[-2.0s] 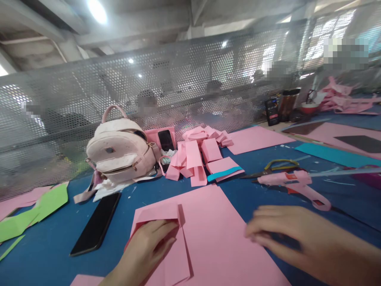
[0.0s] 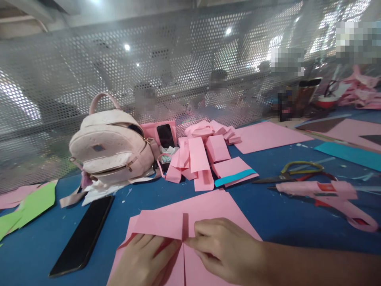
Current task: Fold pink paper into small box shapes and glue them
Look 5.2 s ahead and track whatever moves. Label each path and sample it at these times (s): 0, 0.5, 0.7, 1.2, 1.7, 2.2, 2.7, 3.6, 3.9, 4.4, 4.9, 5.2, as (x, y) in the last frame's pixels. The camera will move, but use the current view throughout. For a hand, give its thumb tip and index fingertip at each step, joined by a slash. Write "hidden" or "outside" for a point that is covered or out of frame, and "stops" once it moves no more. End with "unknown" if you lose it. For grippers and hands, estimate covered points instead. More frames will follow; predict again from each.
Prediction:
folded pink paper box: (162, 242) (161, 241) (161, 242) (162, 243) (161, 242) (160, 248) (152, 241) (147, 247) (147, 245) (148, 245) (148, 240) (148, 241)
left hand: (167, 251)/(182, 238) (166, 254)/(177, 236) (169, 264)/(177, 240) (170, 262)/(178, 241) (173, 267)/(180, 240) (172, 250)/(182, 243) (165, 252)/(177, 252) (161, 252)/(181, 246) (162, 255)/(176, 248) (161, 261)/(172, 247) (154, 257)/(167, 243) (156, 274)/(170, 250)
right hand: (199, 248)/(195, 255) (198, 250)/(191, 253) (198, 249)/(191, 253) (199, 250)/(193, 253) (198, 251)/(191, 252) (199, 229)/(184, 223) (182, 225)/(175, 216) (185, 263)/(179, 256) (189, 259)/(178, 256) (178, 285)/(178, 258) outside/(179, 263) (180, 285)/(183, 269)

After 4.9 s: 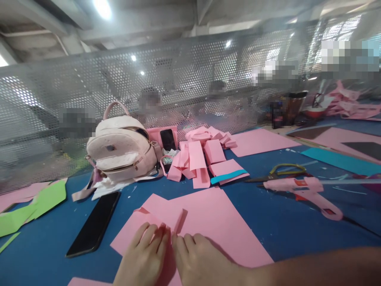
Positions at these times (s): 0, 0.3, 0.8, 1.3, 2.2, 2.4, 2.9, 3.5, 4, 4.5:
folded pink paper box: (152, 226) (153, 226) (153, 226) (153, 226) (153, 227) (153, 228) (154, 234) (153, 232) (153, 203) (158, 207)
left hand: (158, 240)/(168, 231) (160, 249)/(171, 234) (162, 254)/(173, 238) (160, 246)/(176, 235) (163, 237)/(174, 232) (158, 238)/(169, 233) (144, 248)/(161, 233) (119, 245)/(141, 231) (121, 229)/(97, 206) (156, 215)/(153, 215)
right hand: (177, 264)/(179, 246) (179, 263)/(181, 251) (183, 257)/(178, 245) (183, 258)/(179, 246) (180, 259)/(181, 248) (180, 261)/(173, 239) (190, 260)/(172, 241) (141, 205)/(141, 196) (163, 183)/(163, 175) (179, 202)/(185, 204)

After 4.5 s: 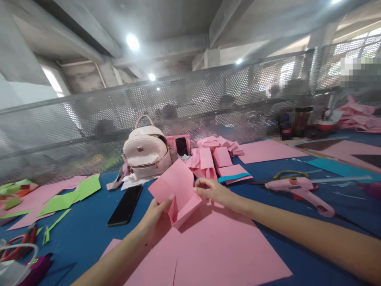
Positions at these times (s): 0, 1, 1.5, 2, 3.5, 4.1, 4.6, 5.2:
folded pink paper box: (177, 191) (190, 213) (190, 215) (191, 219) (193, 225) (192, 226) (191, 224) (189, 217)
left hand: (176, 195)/(173, 197) (186, 201)/(189, 198) (185, 203)/(188, 201) unknown
right hand: (192, 188)/(197, 192) (204, 220)/(200, 211) (206, 226)/(204, 216) (201, 220)/(201, 216) (198, 208)/(194, 196) (198, 215)/(191, 203) (194, 222)/(200, 218) (199, 216)/(213, 220)

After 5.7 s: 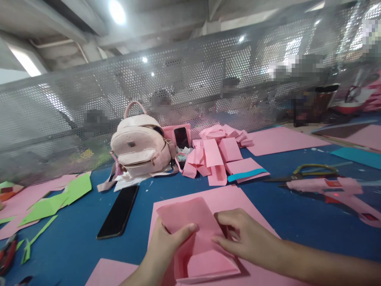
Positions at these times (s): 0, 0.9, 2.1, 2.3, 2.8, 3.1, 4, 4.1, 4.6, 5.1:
folded pink paper box: (199, 240) (193, 228) (192, 233) (193, 234) (194, 232) (193, 231) (181, 266) (182, 269) (199, 224) (208, 220)
left hand: (199, 220)/(194, 212) (191, 212)/(184, 206) (193, 214)/(193, 205) (191, 213)/(194, 203) (200, 227)/(196, 209) (196, 222)/(192, 209) (197, 262)/(202, 238) (205, 261)/(204, 237) (196, 177)/(198, 171) (195, 235)/(199, 215)
right hand: (212, 236)/(233, 237) (216, 227)/(228, 235) (210, 230)/(212, 241) (213, 228)/(209, 240) (218, 225)/(210, 241) (213, 226)/(203, 239) (194, 243)/(194, 251) (194, 246)/(196, 256) (212, 221)/(207, 229) (229, 245)/(216, 232)

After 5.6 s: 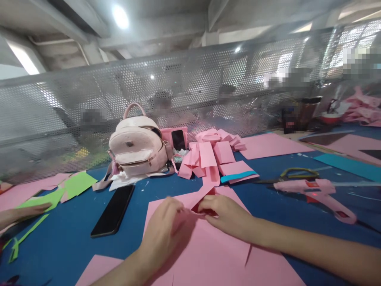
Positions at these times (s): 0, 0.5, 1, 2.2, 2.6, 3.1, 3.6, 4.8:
left hand: (186, 217)/(187, 216) (194, 250)/(196, 221) (190, 246)/(196, 221) (187, 242)/(196, 222) (181, 237)/(196, 222) (180, 239)/(195, 222) (181, 236)/(196, 220) (178, 230)/(192, 220)
right hand: (205, 214)/(195, 216) (203, 216)/(193, 214) (201, 215)/(198, 222) (205, 219)/(203, 227) (207, 221)/(203, 227) (201, 216)/(201, 223) (202, 213)/(201, 220) (203, 215)/(208, 226)

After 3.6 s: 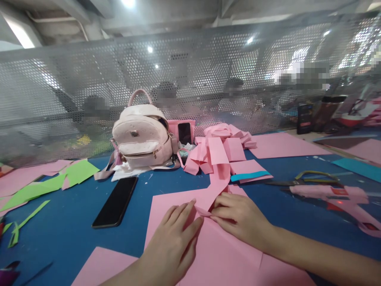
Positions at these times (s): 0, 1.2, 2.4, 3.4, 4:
folded pink paper box: (226, 229) (224, 225) (223, 223) (224, 222) (206, 225)
left hand: (188, 236)/(205, 220) (186, 229)/(202, 220) (191, 230)/(204, 224) (200, 247)/(214, 227) (200, 241)/(203, 216)
right hand: (212, 213)/(211, 221) (214, 216)/(218, 228) (219, 219)/(209, 222) (217, 223)/(211, 226) (208, 225)/(210, 231)

